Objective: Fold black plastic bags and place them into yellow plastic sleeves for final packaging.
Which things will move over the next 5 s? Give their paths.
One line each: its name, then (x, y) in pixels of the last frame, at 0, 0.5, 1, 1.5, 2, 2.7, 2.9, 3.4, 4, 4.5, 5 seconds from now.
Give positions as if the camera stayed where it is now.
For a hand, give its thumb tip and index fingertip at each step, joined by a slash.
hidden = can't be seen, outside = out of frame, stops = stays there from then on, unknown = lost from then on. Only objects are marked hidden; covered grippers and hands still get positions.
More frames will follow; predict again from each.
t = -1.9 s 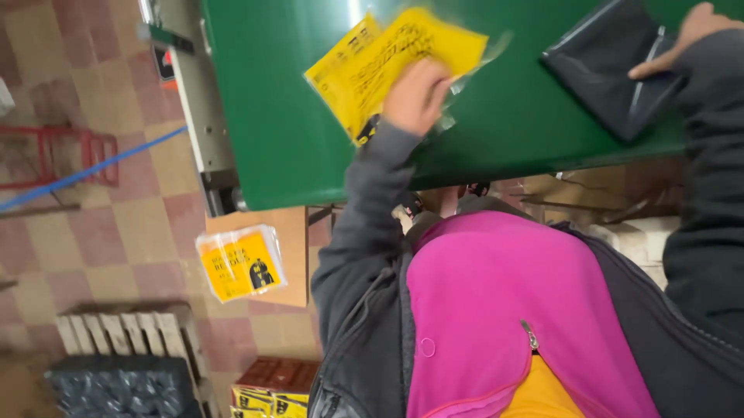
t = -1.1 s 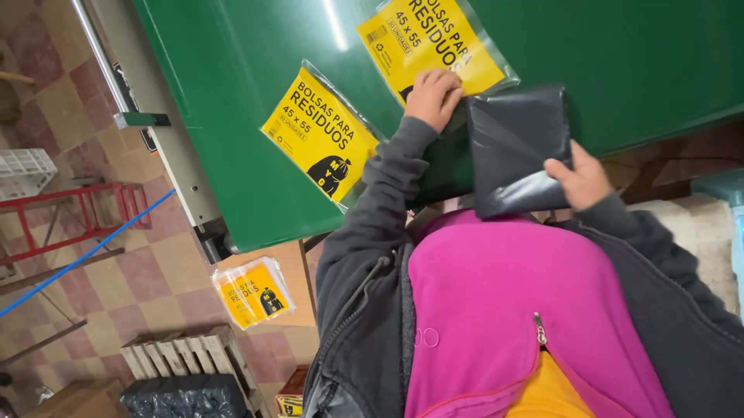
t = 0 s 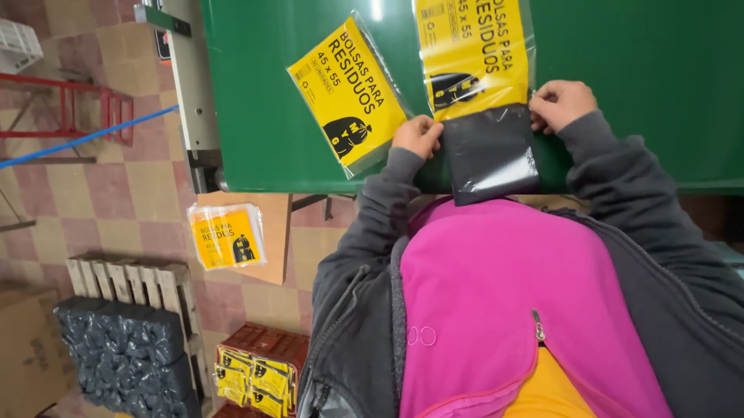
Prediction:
yellow printed plastic sleeve: (348, 94) (348, 94) (348, 94) hidden hidden hidden hidden (616, 363) (631, 324) (631, 320) (634, 335)
yellow printed plastic sleeve: (474, 52) (487, 120) (316, 70) (339, 85) (345, 81) (421, 194) (527, 320) (619, 362) (624, 385) (622, 384) (614, 393)
stack of black plastic bags: (491, 153) (507, 171) hidden hidden hidden hidden hidden hidden hidden hidden hidden
left hand: (439, 123)/(437, 131) (445, 175)/(441, 189) (287, 127)/(295, 143) (365, 70)/(342, 31) (383, 87)/(344, 38) (444, 222)/(464, 165) (518, 312)/(554, 302) (644, 322)/(642, 320) (687, 288)/(677, 278) (688, 280)/(677, 268) (692, 294)/(678, 281)
right hand: (533, 100)/(532, 105) (572, 134)/(568, 144) (416, 70)/(416, 78) (419, 117)/(423, 117) (419, 112)/(420, 117) (433, 222)/(438, 223) (535, 347)/(538, 344) (641, 393)/(643, 385) (661, 417)/outside outside outside

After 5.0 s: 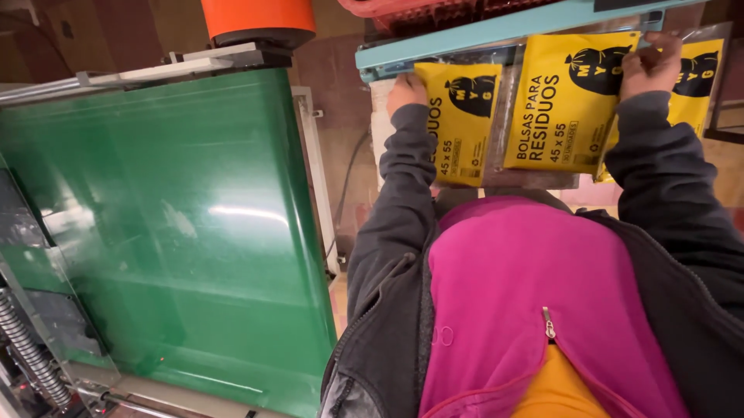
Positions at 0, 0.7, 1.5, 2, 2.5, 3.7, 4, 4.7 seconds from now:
yellow printed plastic sleeve: (458, 121) (448, 111) (438, 112) (439, 110) (439, 110) (439, 110) (439, 110) (441, 116)
yellow printed plastic sleeve: (567, 102) (544, 100) (541, 106) stops
light blue heat sealer arm: (500, 30) (500, 30) (500, 30) (522, 25) (505, 36) (501, 38) (500, 38) (508, 29)
left hand: (413, 71)/(410, 74) (399, 66)/(395, 72) (503, 111)/(486, 67) (544, 116)/(544, 66) (533, 119)/(528, 73) (448, 179)/(444, 153) (446, 179)/(443, 155) (445, 124)/(405, 106)
right hand: (634, 63)/(647, 38) (600, 54)/(620, 29) (535, 64)/(554, 49) outside (552, 17)/(567, 7) (558, 25)/(570, 10) (560, 27)/(571, 10) (560, 17)/(574, 2)

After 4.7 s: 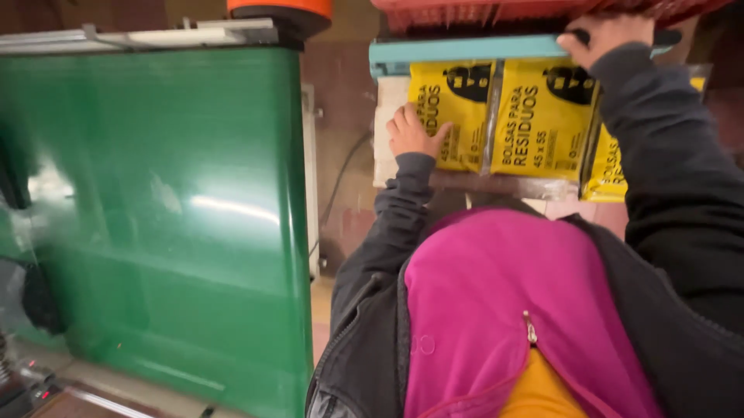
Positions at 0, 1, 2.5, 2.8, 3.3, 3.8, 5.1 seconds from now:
yellow printed plastic sleeve: (449, 116) (451, 131) hidden hidden hidden hidden hidden
yellow printed plastic sleeve: (544, 118) (590, 138) hidden hidden hidden hidden hidden
light blue heat sealer arm: (517, 46) (526, 24) (526, 24) (526, 24) hidden hidden hidden
stack of black plastic bags: hidden hidden hidden hidden hidden (232, 200) (212, 205)
left hand: (450, 127)/(414, 105) (439, 130)/(427, 121) (343, 254)/(325, 245) (310, 306)/(289, 303) (301, 316)/(264, 314) (294, 258)/(282, 254) (203, 261)/(215, 263)
right hand: (568, 40)/(582, 28) (602, 138)/(609, 124) outside (371, 209)/(362, 197) (312, 204)/(308, 197) (337, 189)/(330, 181) unknown

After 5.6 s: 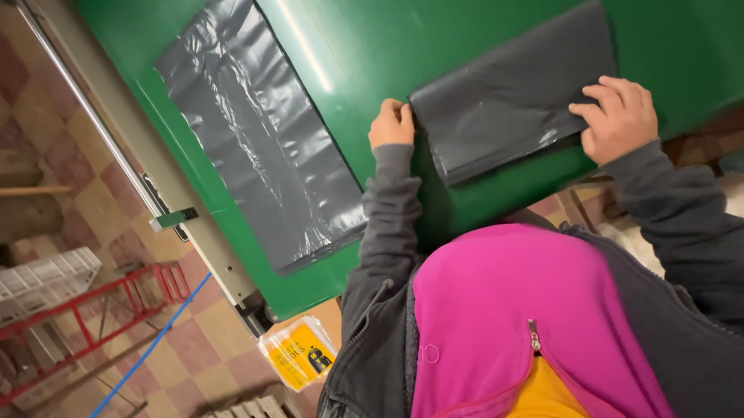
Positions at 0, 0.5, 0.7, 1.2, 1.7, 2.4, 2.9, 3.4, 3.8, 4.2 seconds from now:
stack of black plastic bags: (514, 95) (530, 124) (544, 136) (531, 127) (467, 156) stops
stack of black plastic bags: (263, 137) (263, 137) (263, 137) (263, 137) (284, 171) (311, 184) (318, 145) (310, 155) (331, 183) (310, 201)
left hand: (414, 108)/(410, 110) (503, 200)/(496, 192) (498, 104)/(507, 121) (447, 146)/(418, 125) (361, 251)/(319, 226) (290, 247)/(282, 242) (276, 199)/(273, 197) (272, 192)/(274, 198) (282, 197)/(280, 194) (307, 261)/(277, 247)
right hand: (593, 123)/(579, 109) (509, 193)/(498, 164) (556, 182)/(546, 166) (558, 147)/(591, 133) (359, 172)/(370, 171) (434, 159)/(444, 164) unknown

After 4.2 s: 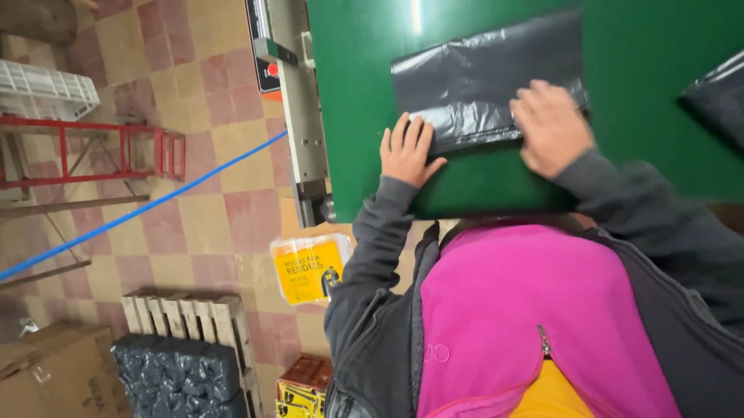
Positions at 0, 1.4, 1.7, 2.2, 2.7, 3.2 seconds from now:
stack of black plastic bags: (488, 84) (526, 127) (535, 138) (535, 138) (612, 142) (581, 140)
yellow printed plastic sleeve: hidden (288, 312) (299, 291) (304, 287) (441, 124) (457, 83)
left hand: (441, 154)/(423, 121) (439, 194)/(429, 187) (348, 271)/(343, 267) (326, 277)/(327, 275) (479, 134)/(468, 128) (500, 108)/(493, 101)
right hand: (525, 143)/(514, 104) (531, 120)/(524, 102) unknown

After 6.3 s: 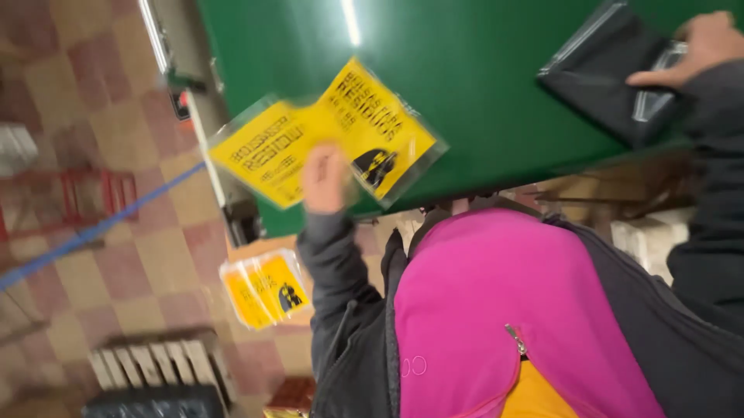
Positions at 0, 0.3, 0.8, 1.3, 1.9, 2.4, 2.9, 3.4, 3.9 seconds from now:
stack of black plastic bags: (614, 77) (607, 77) (615, 133) (556, 139) (544, 137) (561, 173) hidden hidden hidden
yellow printed plastic sleeve: (277, 151) (510, 28) (519, 25) (508, 28) (514, 28) (545, 107) (373, 79) (357, 124) (365, 126)
left hand: (337, 162)/(336, 156) (527, 73)/(521, 72) (549, 74)/(543, 69) (568, 77)/(564, 54) (481, 101)/(471, 97) (501, 176)/(497, 167) (320, 159)/(306, 154) (369, 123)/(339, 100) (393, 120)/(340, 84)
right hand: (639, 80)/(692, 37) (632, 85)/(678, 60) (667, 141)/(655, 116) (581, 144)/(579, 115) (579, 68)/(575, 76) (618, 133)/(616, 142) (459, 61)/(460, 65) (427, 127)/(432, 127) (425, 134)/(431, 130)

